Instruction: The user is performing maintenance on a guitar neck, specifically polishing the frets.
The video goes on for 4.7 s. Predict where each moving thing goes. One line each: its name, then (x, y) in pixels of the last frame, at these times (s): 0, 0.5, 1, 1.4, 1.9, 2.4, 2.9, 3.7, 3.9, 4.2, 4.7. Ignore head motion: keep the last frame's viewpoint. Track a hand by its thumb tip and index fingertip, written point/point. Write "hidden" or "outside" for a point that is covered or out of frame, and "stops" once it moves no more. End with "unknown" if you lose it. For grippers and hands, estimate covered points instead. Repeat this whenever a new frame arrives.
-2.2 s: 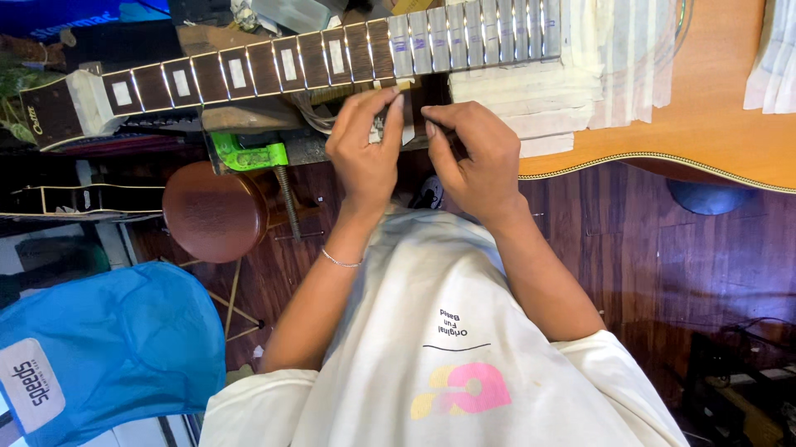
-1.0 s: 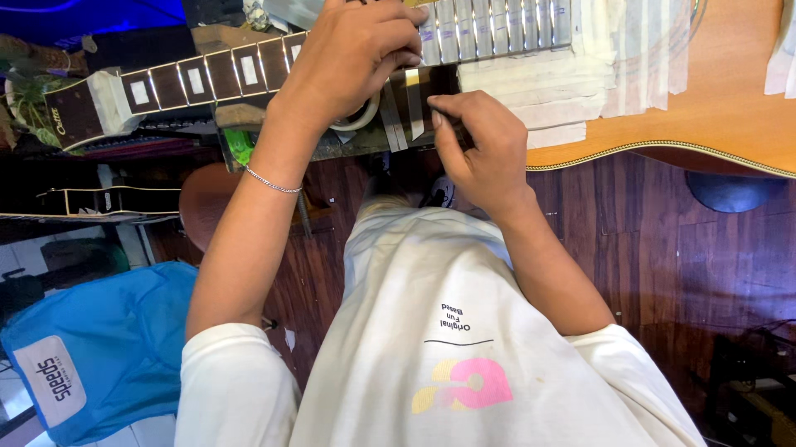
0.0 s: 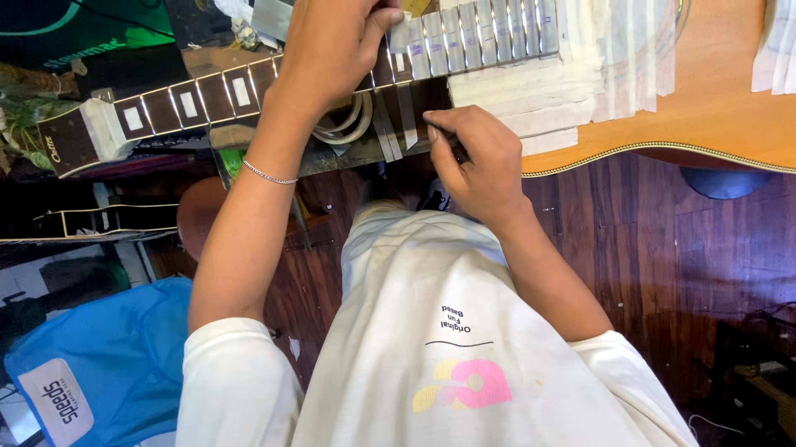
masking tape strip: (398, 31) (393, 4) outside outside outside (394, 0) outside outside outside (355, 11) (361, 14)
left hand: (390, 12)/(384, 18) outside/(374, 2) outside outside outside outside outside outside (367, 7)/outside outside (371, 48)/(373, 23)
right hand: (439, 128)/(428, 117) (440, 126)/(432, 115) (442, 117)/(434, 111) (442, 115)/(434, 107) (441, 113)/(433, 104) (442, 106)/(434, 97) (440, 100)/(433, 92) (376, 4)/outside (389, 9)/(375, 1) (381, 27)/(369, 17) (380, 29)/(366, 14)

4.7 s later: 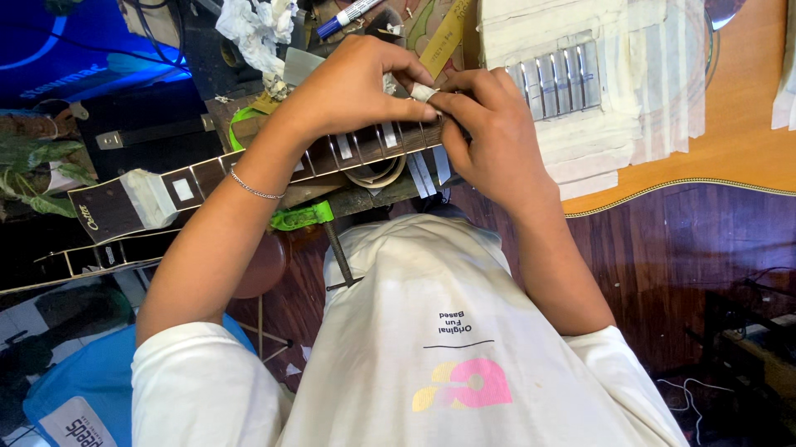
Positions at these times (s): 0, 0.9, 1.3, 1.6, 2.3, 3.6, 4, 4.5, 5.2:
masking tape strip: (423, 93) (434, 96) (433, 93) (432, 96) (436, 95) (432, 85) (388, 72) (460, 155) hidden
left hand: (431, 122)/(429, 95) (419, 82)/(438, 83) (415, 109)/(424, 81) (425, 97)/(397, 95) (427, 93)/(391, 87) (420, 73)/(427, 55) (371, 65)/(398, 74) (467, 187)/(477, 166) (465, 165)/(473, 148)
right hand: (446, 110)/(432, 97) (466, 112)/(435, 100) (471, 106)/(442, 89) (475, 105)/(446, 91) (479, 102)/(451, 87) (481, 107)/(457, 97) (493, 109)/(470, 94) (481, 196)/(449, 155) (550, 186)/(543, 204)

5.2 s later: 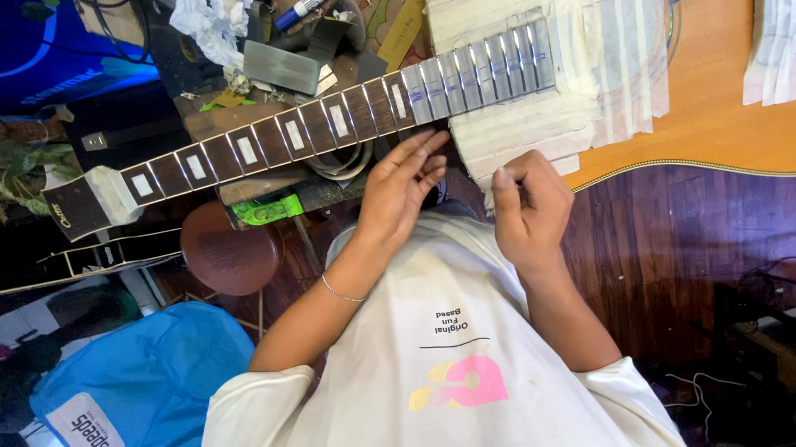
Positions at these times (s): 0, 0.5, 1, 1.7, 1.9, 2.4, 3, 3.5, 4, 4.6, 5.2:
masking tape strip: (417, 94) (417, 94) (417, 94) (417, 94) (417, 94) (417, 94) (417, 94) (417, 94) (417, 94) (419, 100) (418, 115)
left hand: (423, 153)/(431, 136) (427, 123)/(431, 133) (436, 144)/(428, 137) (434, 129)/(435, 126) (439, 129)/(432, 123) (430, 133)/(434, 124) (435, 137)/(435, 128) (434, 141)/(433, 146) (420, 133)/(429, 139) (430, 126)/(427, 138) (403, 114)/(416, 132)
right hand: (498, 171)/(495, 190) (512, 164)/(513, 184) (515, 170)/(517, 188) stops

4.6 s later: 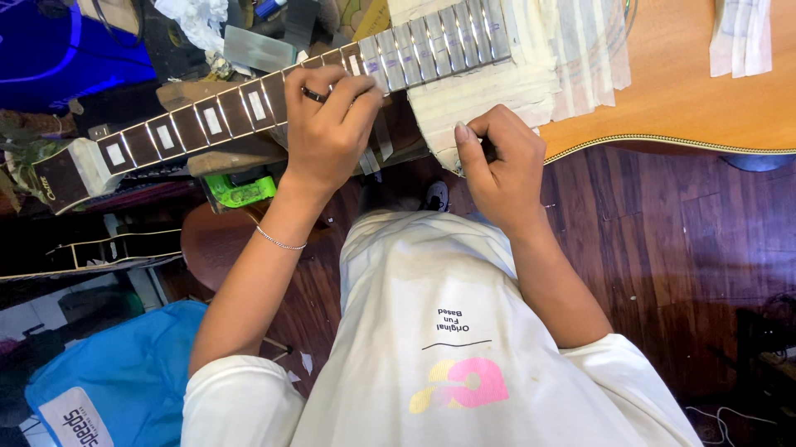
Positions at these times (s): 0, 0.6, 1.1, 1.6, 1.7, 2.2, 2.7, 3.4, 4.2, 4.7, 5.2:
masking tape strip: (373, 65) (375, 84) (376, 84) (368, 53) (369, 47) (363, 14) (366, 4) (338, 21) (366, 31) (342, 6) outside
left hand: (378, 85)/(374, 96) (354, 75)/(366, 92) (366, 70)/(369, 80) (360, 33)/(360, 36) (356, 21)/(357, 26) outside/(356, 32) outside/(354, 12) outside (367, 29)/(360, 38) (364, 24)/(352, 39) outside/(336, 3)
right hand: (463, 126)/(470, 150) (463, 125)/(470, 150) (460, 127)/(467, 149) (458, 128)/(466, 152) (458, 128)/(466, 152) (461, 128)/(468, 152) (461, 125)/(469, 151) (462, 125)/(469, 149) (462, 122)/(470, 148) (461, 105)/(467, 135) (474, 88)/(474, 119)

